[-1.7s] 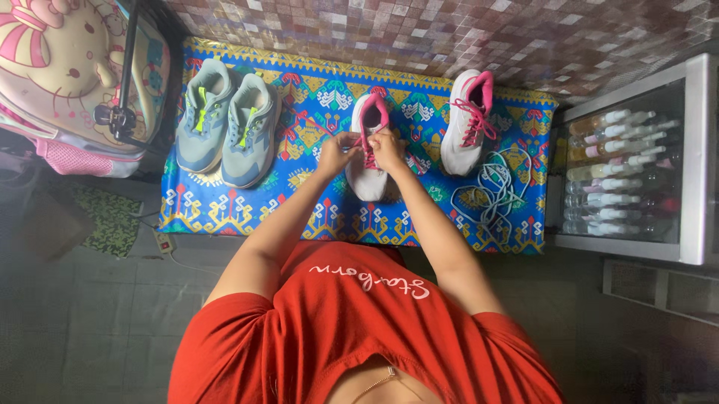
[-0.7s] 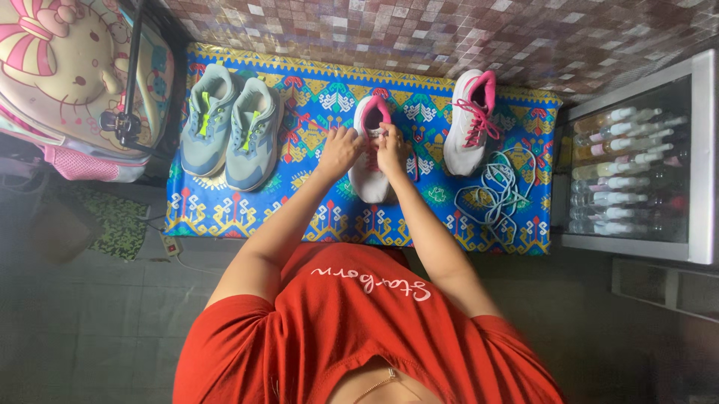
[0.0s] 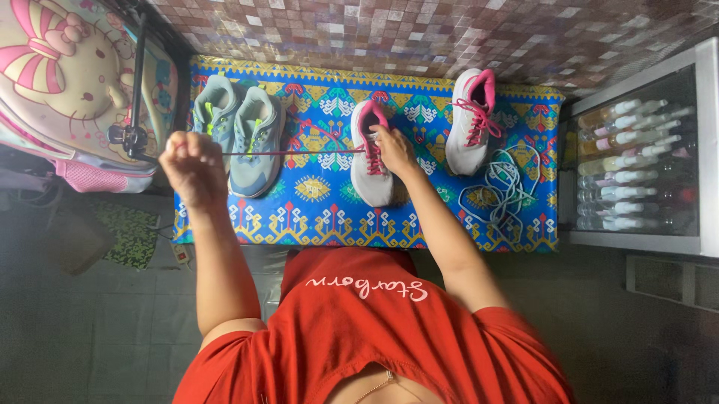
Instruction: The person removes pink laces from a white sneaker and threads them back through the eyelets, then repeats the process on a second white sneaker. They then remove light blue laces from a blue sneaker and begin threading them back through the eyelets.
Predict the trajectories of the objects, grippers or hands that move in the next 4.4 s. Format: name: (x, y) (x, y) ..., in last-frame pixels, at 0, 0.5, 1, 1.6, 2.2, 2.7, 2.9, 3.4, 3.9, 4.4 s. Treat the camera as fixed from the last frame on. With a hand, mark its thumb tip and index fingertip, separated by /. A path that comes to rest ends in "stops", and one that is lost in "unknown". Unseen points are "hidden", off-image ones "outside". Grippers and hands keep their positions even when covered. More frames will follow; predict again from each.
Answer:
left hand: (169, 143)/(180, 152) (384, 137)/(384, 130) (388, 136)/(384, 134) (387, 136)/(383, 129) (364, 126)/(364, 126) (330, 89)/(340, 93) (378, 115)/(377, 106) (382, 110)/(383, 119) (328, 144)/(320, 144) (360, 129)/(356, 137)
right hand: (383, 140)/(376, 128) (384, 134)/(385, 137) (389, 135)/(385, 140) (406, 133)/(403, 134) (495, 147)/(498, 153) (402, 106)/(396, 105) (373, 127)/(375, 126) (386, 126)/(385, 120) (435, 154)/(440, 152) (396, 144)/(393, 149)

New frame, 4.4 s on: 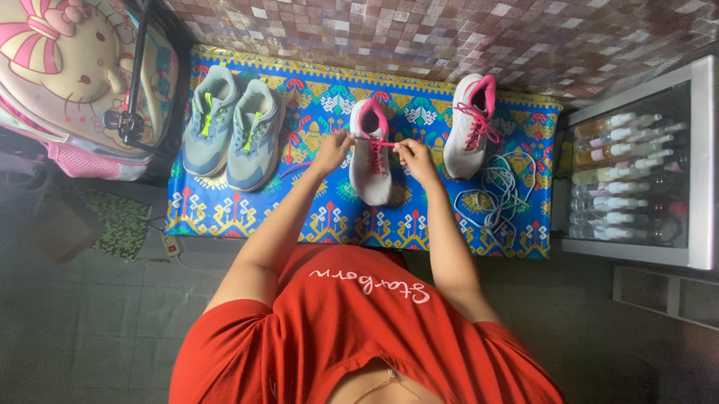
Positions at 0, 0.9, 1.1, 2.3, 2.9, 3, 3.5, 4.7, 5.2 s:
white sneaker with pink lining: (371, 151) (371, 151) (371, 151) (371, 151) (405, 133) (428, 118) (450, 126) (466, 122) (466, 122)
white sneaker with pink lining: (470, 126) (470, 126) (470, 126) (470, 126) (470, 126) (470, 126) (487, 120) (504, 138) (504, 138)
pink shoelace: (375, 148) (373, 147) (373, 147) (367, 149) (484, 114) stops
blue sneaker with neon tongue: (209, 121) (209, 121) (209, 121) (209, 121) (209, 121) (209, 121) (209, 121) (221, 96) (300, 105)
blue sneaker with neon tongue: (254, 136) (254, 136) (254, 136) (254, 136) (254, 136) (254, 136) (254, 136) (254, 136) (335, 114)
left hand: (362, 128)/(359, 136) (382, 126)/(380, 127) (380, 132)/(381, 125) (337, 136)/(327, 131) (405, 151)/(393, 115) (425, 135)/(417, 99) (433, 146)/(429, 116) (246, 88)/(188, 60) (318, 121)/(282, 83)
right hand: (397, 145)/(394, 150) (380, 137)/(376, 130) (381, 129)/(376, 132) (393, 142)/(401, 148) (399, 166)/(416, 144) (419, 152)/(440, 135) (483, 118)/(510, 92) (302, 166)/(309, 139) (334, 135)/(350, 112)

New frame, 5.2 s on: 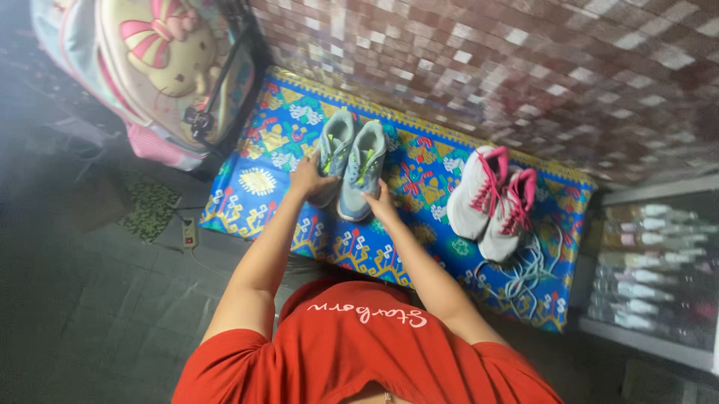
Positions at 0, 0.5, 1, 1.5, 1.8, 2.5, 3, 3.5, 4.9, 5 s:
blue sneaker with neon tongue: (331, 155) (404, 170) (393, 173) stops
blue sneaker with neon tongue: (362, 171) (433, 186) (411, 218) stops
light blue shoelace: (519, 275) (519, 275) (519, 275) (562, 276) (564, 286) (438, 209) (441, 244) (511, 271) (472, 264) (471, 263)
left hand: (346, 178)/(322, 139) (417, 193)/(396, 152) (400, 196)/(383, 161) (399, 204)/(386, 176) (435, 236)/(435, 226) (341, 118)/(346, 134) (420, 245)/(418, 259) (419, 250)/(423, 240) (418, 239)/(421, 228) (417, 239)/(420, 228)
right hand: (357, 189)/(376, 170) (400, 218)/(438, 192) (382, 257)/(418, 226) (499, 265)/(513, 273) (507, 267)/(512, 268) (485, 248)/(490, 246) (464, 204)/(450, 213) (581, 250)/(565, 248) (417, 237)/(417, 233) (417, 237)/(419, 231)

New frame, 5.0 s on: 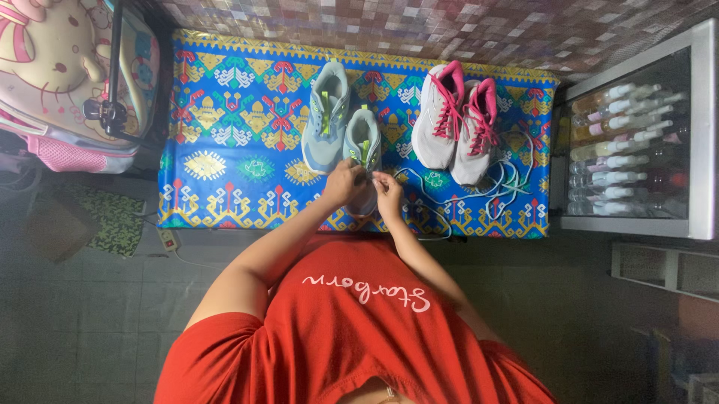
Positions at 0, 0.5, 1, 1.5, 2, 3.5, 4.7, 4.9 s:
light blue shoelace: (421, 192) (421, 188) (422, 190) (420, 187) (418, 187) (251, 195) (418, 198) (430, 187)
left hand: (368, 181)/(367, 169) (365, 175)/(362, 169) (369, 166)/(356, 164) (361, 166)/(356, 165) (356, 167)/(356, 164) (37, 223)/(26, 223) (378, 168)/(381, 137) (376, 168)/(380, 134)
right hand: (374, 179)/(374, 172) (371, 180)/(369, 170) (368, 181)/(367, 175) (363, 179)/(361, 174) (363, 170)/(362, 172) (357, 189)/(368, 158) (435, 159)/(428, 171) (483, 176)/(469, 184)

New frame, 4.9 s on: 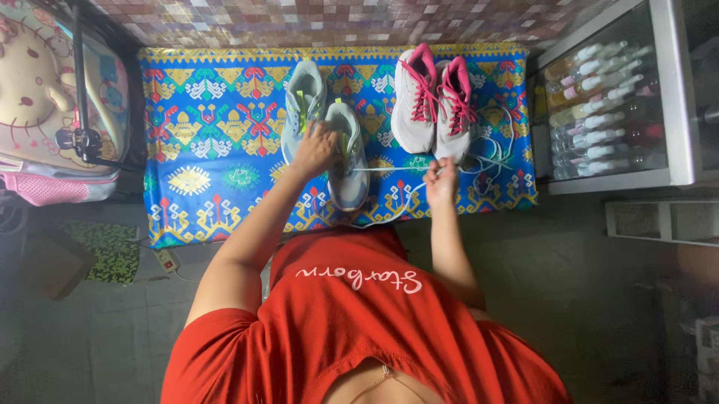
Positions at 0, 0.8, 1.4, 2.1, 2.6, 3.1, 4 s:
blue sneaker with neon tongue: (346, 156) (316, 201) (269, 201) (363, 145) stops
light blue shoelace: (404, 169) (422, 177) (405, 188) (415, 202) (386, 193) (381, 207) (307, 173)
left hand: (347, 157)/(346, 123) (310, 196)/(297, 183) (263, 195)/(250, 189) (368, 146)/(375, 133) (365, 148)/(352, 144) (336, 137)/(344, 151) (357, 158)/(351, 154)
right hand: (455, 151)/(443, 161) (535, 136)/(523, 144) (548, 151)/(526, 151) (447, 148)/(436, 160) (383, 163)/(374, 162) (458, 114)/(457, 113) (365, 155)/(365, 153)

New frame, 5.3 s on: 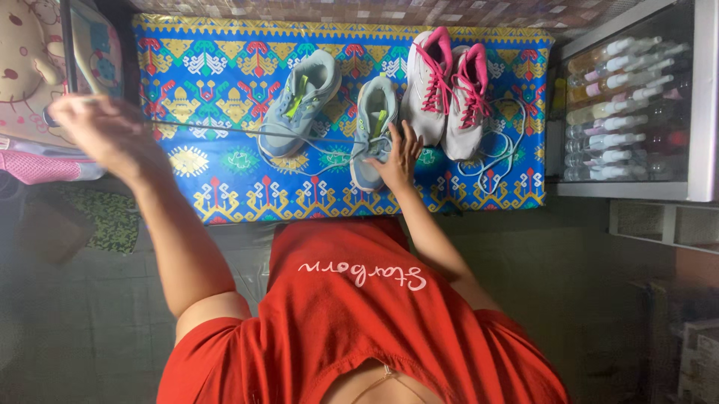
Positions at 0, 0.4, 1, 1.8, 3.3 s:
light blue shoelace: (270, 134) (296, 130) (324, 126) (323, 142) (319, 141)
right hand: (363, 160)/(392, 124) (369, 152)/(392, 132) (385, 138)/(386, 136) (420, 128)/(411, 127) (372, 121)/(371, 117)

